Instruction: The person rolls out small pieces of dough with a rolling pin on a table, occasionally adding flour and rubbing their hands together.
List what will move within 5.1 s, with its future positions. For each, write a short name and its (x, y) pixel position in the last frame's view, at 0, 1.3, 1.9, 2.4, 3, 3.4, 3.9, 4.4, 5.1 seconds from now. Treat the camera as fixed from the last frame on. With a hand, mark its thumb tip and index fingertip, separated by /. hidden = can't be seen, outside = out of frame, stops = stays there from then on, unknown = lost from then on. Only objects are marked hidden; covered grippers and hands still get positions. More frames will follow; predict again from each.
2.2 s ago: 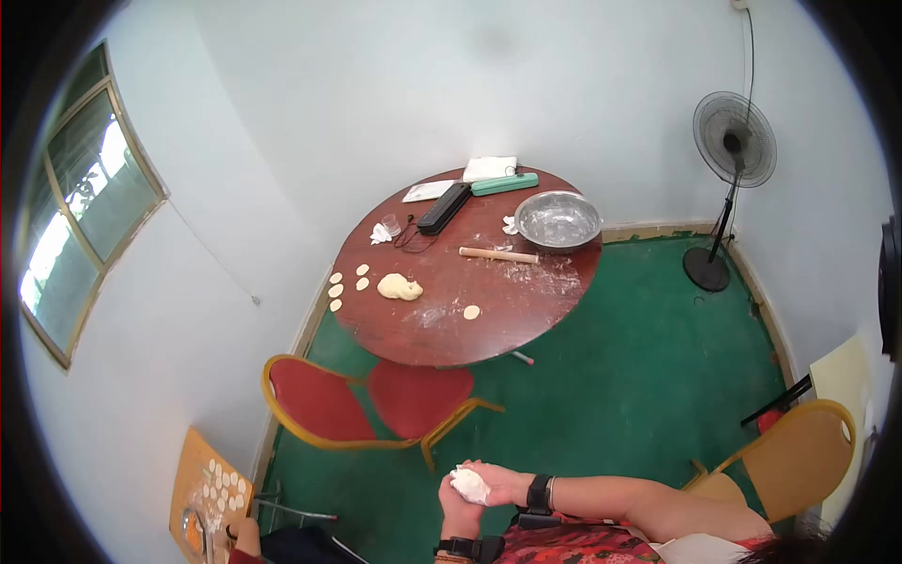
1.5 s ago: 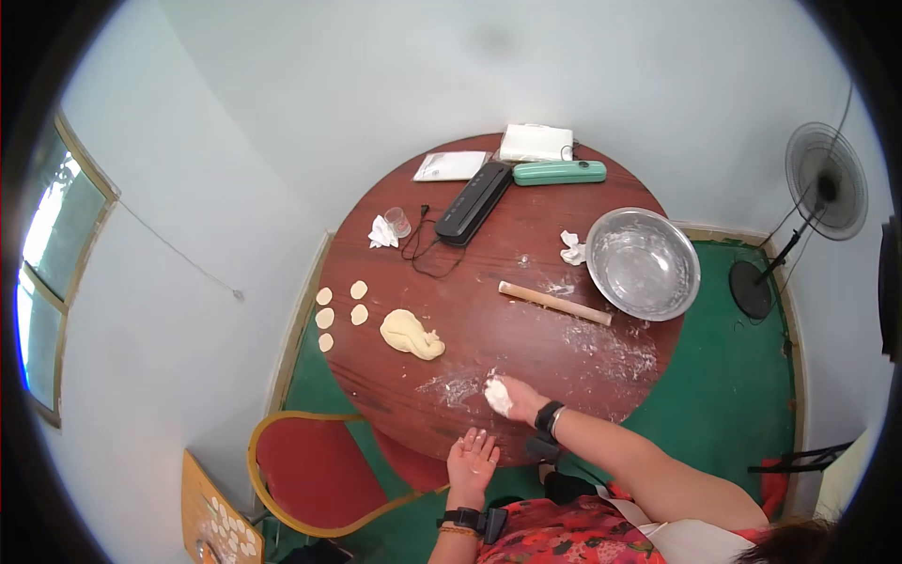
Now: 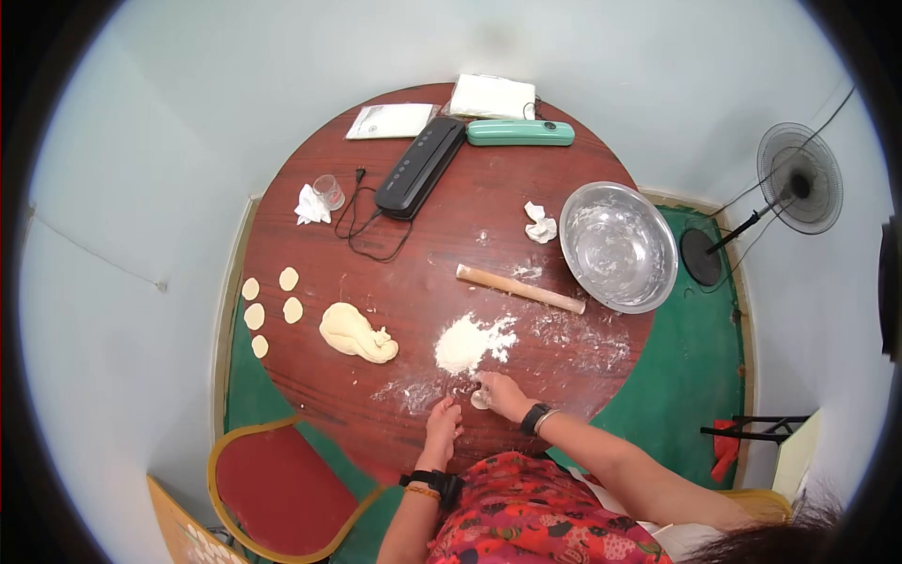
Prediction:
wooden rolling pin: (520, 289) (493, 392) (492, 396) (494, 410) (490, 410) (492, 387) (512, 384) (516, 390) (532, 384)
small flat dough disc: (481, 399) (453, 408) (452, 412) (449, 406) (449, 406) (449, 406) (455, 408) (457, 412) (456, 370)
left hand: (458, 405)/(455, 398) (469, 443)/(458, 416) (461, 447)/(452, 419) (441, 439)/(429, 408) (425, 433)/(417, 408) (434, 409)/(415, 395) (454, 405)/(447, 400) (450, 407)/(446, 398) (446, 372)/(436, 359)
right hand: (476, 391)/(475, 382) (480, 400)/(462, 386) (460, 411)/(454, 382) (460, 434)/(453, 407) (456, 431)/(450, 402) (468, 398)/(462, 380) (489, 389)/(487, 370) (493, 393)/(492, 374) (514, 386)/(514, 365)

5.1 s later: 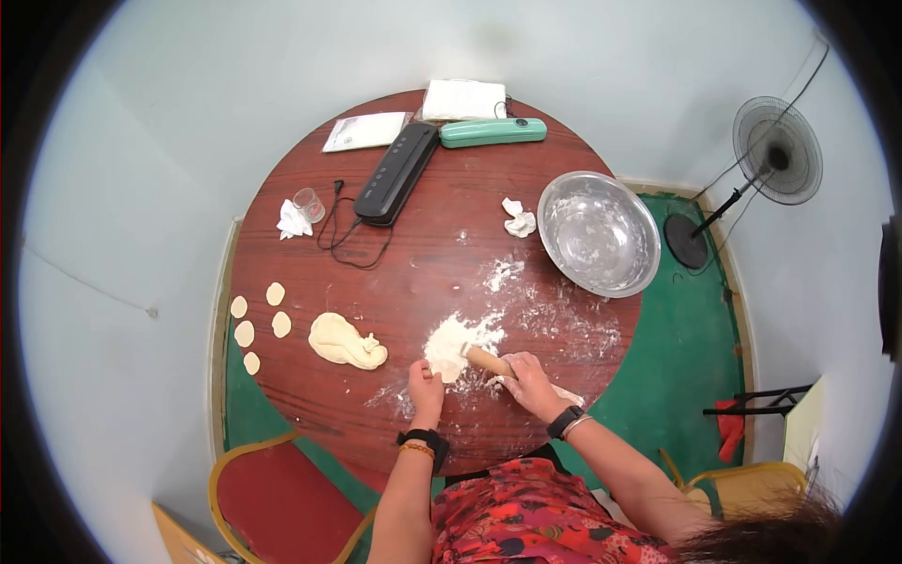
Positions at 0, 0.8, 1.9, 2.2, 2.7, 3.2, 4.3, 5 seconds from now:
wooden rolling pin: (524, 376) (492, 398) (485, 404) (480, 383) (497, 374) (488, 403) (481, 410) (486, 376)
small flat dough disc: (447, 369) (451, 402) (444, 401) (446, 406) (456, 402) (436, 404) stops
left hand: (437, 372)/(426, 361) (448, 438)/(440, 421) (439, 433)/(431, 419) (440, 424)/(431, 410) (451, 399)/(444, 397) (441, 425)/(439, 417) (444, 438)/(440, 417) (437, 402)/(428, 393)
right hand: (506, 379)/(504, 358) (470, 417)/(460, 399) (459, 424)/(451, 391) (454, 396)/(444, 358) (483, 380)/(479, 362) (469, 413)/(462, 396) (458, 423)/(451, 394) (472, 382)/(467, 364)

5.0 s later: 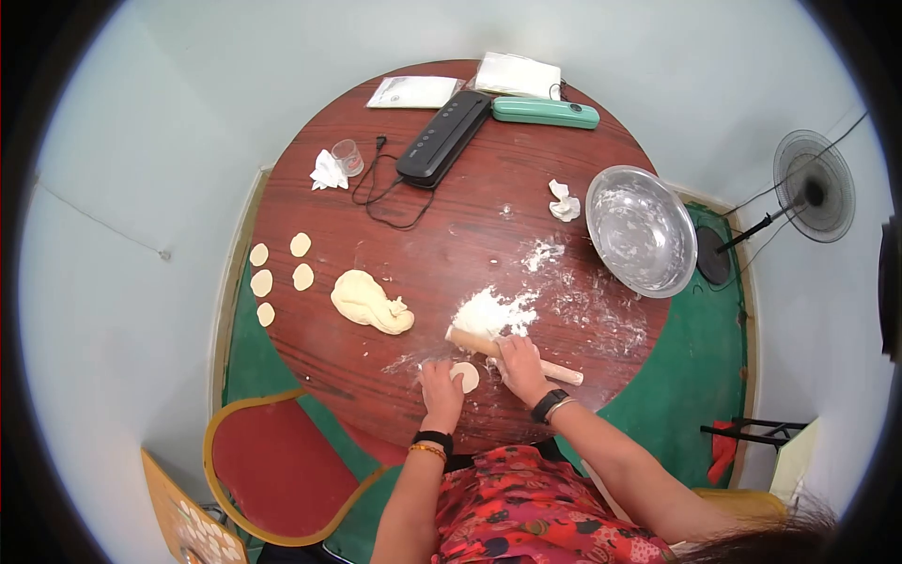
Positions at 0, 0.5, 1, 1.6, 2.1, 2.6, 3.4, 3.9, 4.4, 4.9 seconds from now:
wooden rolling pin: (514, 357) (528, 356) (512, 386) (509, 390) (515, 360) (522, 389) (524, 373) (526, 369) (519, 371) (518, 366)
left hand: (458, 378)/(451, 367) (463, 373)/(465, 368) (465, 412)/(467, 397) (467, 415)/(467, 396) (459, 379)/(448, 366) (472, 402)/(470, 395) (473, 405)/(473, 389) (470, 408)/(469, 388) (474, 412)/(471, 391) (473, 393)/(461, 371)
right hand: (498, 361)/(496, 341) (515, 358)/(513, 337) (494, 396)/(487, 375) (487, 402)/(475, 379) (493, 366)/(489, 346) (503, 394)/(491, 375) (494, 370)/(497, 340) (504, 374)/(501, 354) (494, 363)/(490, 338) (497, 371)/(496, 346)

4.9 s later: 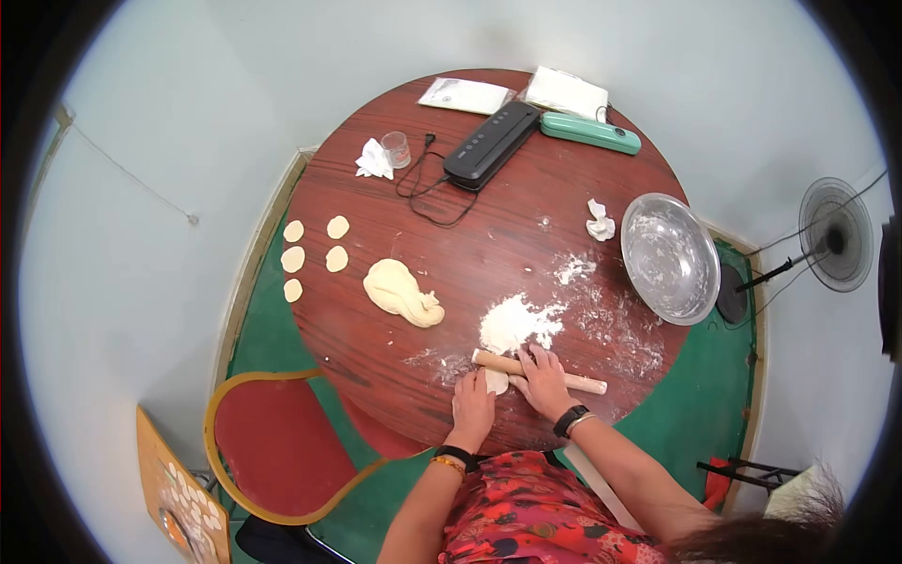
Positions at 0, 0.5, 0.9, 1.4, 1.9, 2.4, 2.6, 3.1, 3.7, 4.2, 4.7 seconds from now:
wooden rolling pin: (540, 374) (564, 363) (567, 372) (578, 374) stops
small flat dough disc: (495, 379) (499, 383) (414, 360) (373, 336) stops
left hand: (493, 394)/(484, 371) (493, 384)/(492, 369) (402, 356)/(403, 352) (449, 324)/(428, 286) (444, 325)/(438, 304) (438, 341)/(438, 330) (444, 345)/(432, 331) (432, 349)/(425, 343) (428, 358)/(425, 357) (436, 365)/(433, 360) (426, 371)/(426, 365)
right hand: (519, 376)/(521, 351) (548, 366)/(551, 347) (552, 373)/(552, 355) (563, 369)/(569, 352) (559, 374)/(564, 356) (557, 376)/(563, 360) (556, 377)/(563, 360) (555, 378)/(563, 360) (530, 376)/(539, 351) (441, 361)/(433, 374) (424, 359)/(424, 370)

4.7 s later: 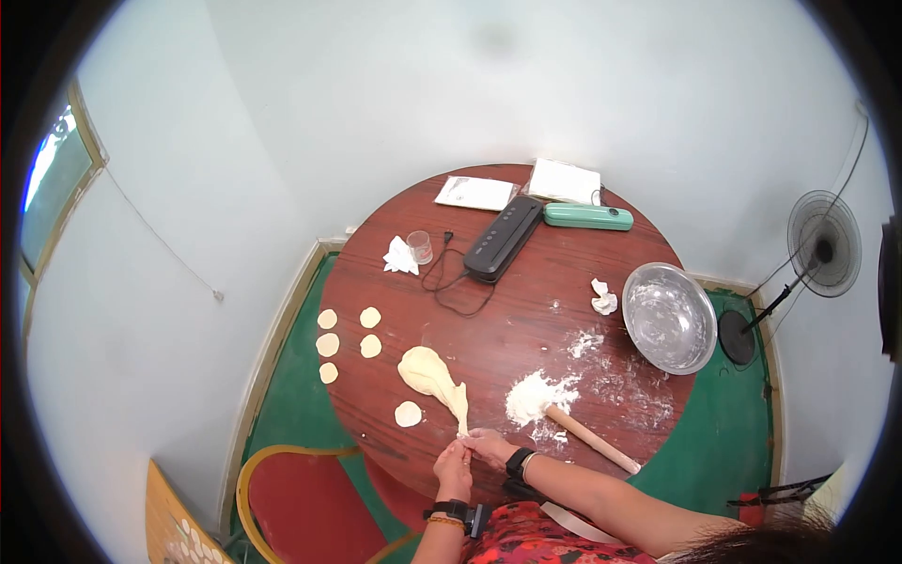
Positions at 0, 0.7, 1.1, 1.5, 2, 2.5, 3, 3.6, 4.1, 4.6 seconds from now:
left hand: (459, 442)/(458, 437) (455, 443)/(453, 443) (457, 446)/(455, 445) (429, 459)/(435, 449) (442, 449)/(445, 436) (457, 446)/(479, 433) (455, 436)/(486, 419) (468, 431)/(501, 411) (466, 436)/(492, 418) (463, 443)/(494, 418)
right hand: (457, 431)/(456, 441) (452, 439)/(456, 444) (452, 440)/(462, 441) (471, 397)/(479, 413) (468, 412)/(473, 396) (453, 476)/(453, 438) (459, 467)/(463, 425) (488, 447)/(496, 405) (486, 468)/(493, 421) (479, 461)/(481, 418)

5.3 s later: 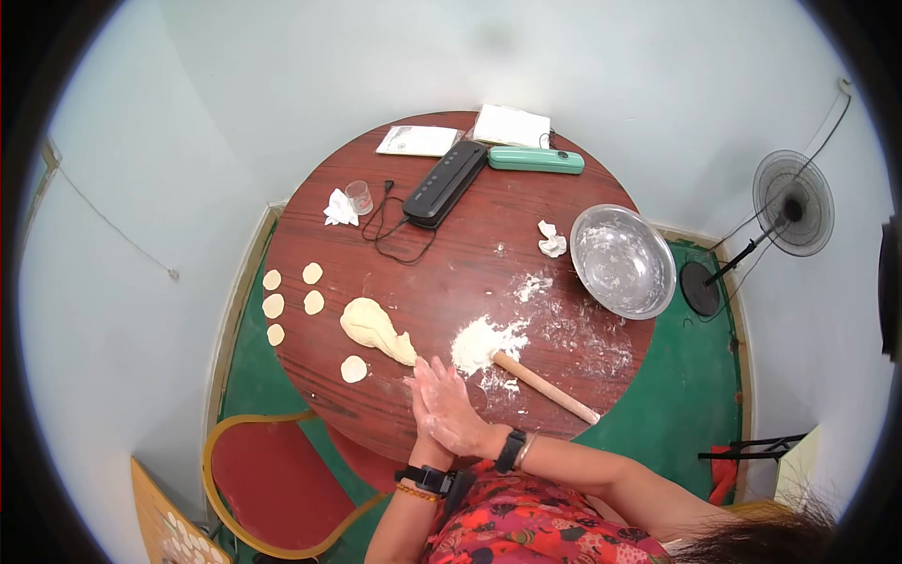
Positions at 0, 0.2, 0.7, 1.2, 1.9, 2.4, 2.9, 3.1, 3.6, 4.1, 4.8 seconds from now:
wooden rolling pin: (547, 388) (547, 388) (547, 388) (547, 388) (547, 388) (547, 388) (547, 388) (547, 388) (548, 387) (505, 407) (503, 401)
small dough ball: hidden hidden (462, 378) (470, 397) (477, 409) stops
left hand: (401, 383)/(429, 358) (412, 372)/(458, 353) (459, 378)/(456, 361) (464, 391)/(455, 376) (449, 419)/(448, 410) (436, 430)/(433, 422) (438, 426)/(436, 419) (448, 422)/(446, 415) (473, 432)/(479, 408) (450, 418)/(442, 398) (449, 405)/(439, 381)
right hand: (414, 410)/(419, 361) (442, 357)/(457, 319) (479, 375)/(474, 361) (471, 400)/(468, 390) (483, 417)/(479, 406) (476, 362)/(470, 355) (476, 408)/(471, 400) (477, 412)/(471, 402) (528, 387)/(528, 367) (492, 415)/(484, 399) (497, 396)/(499, 366)

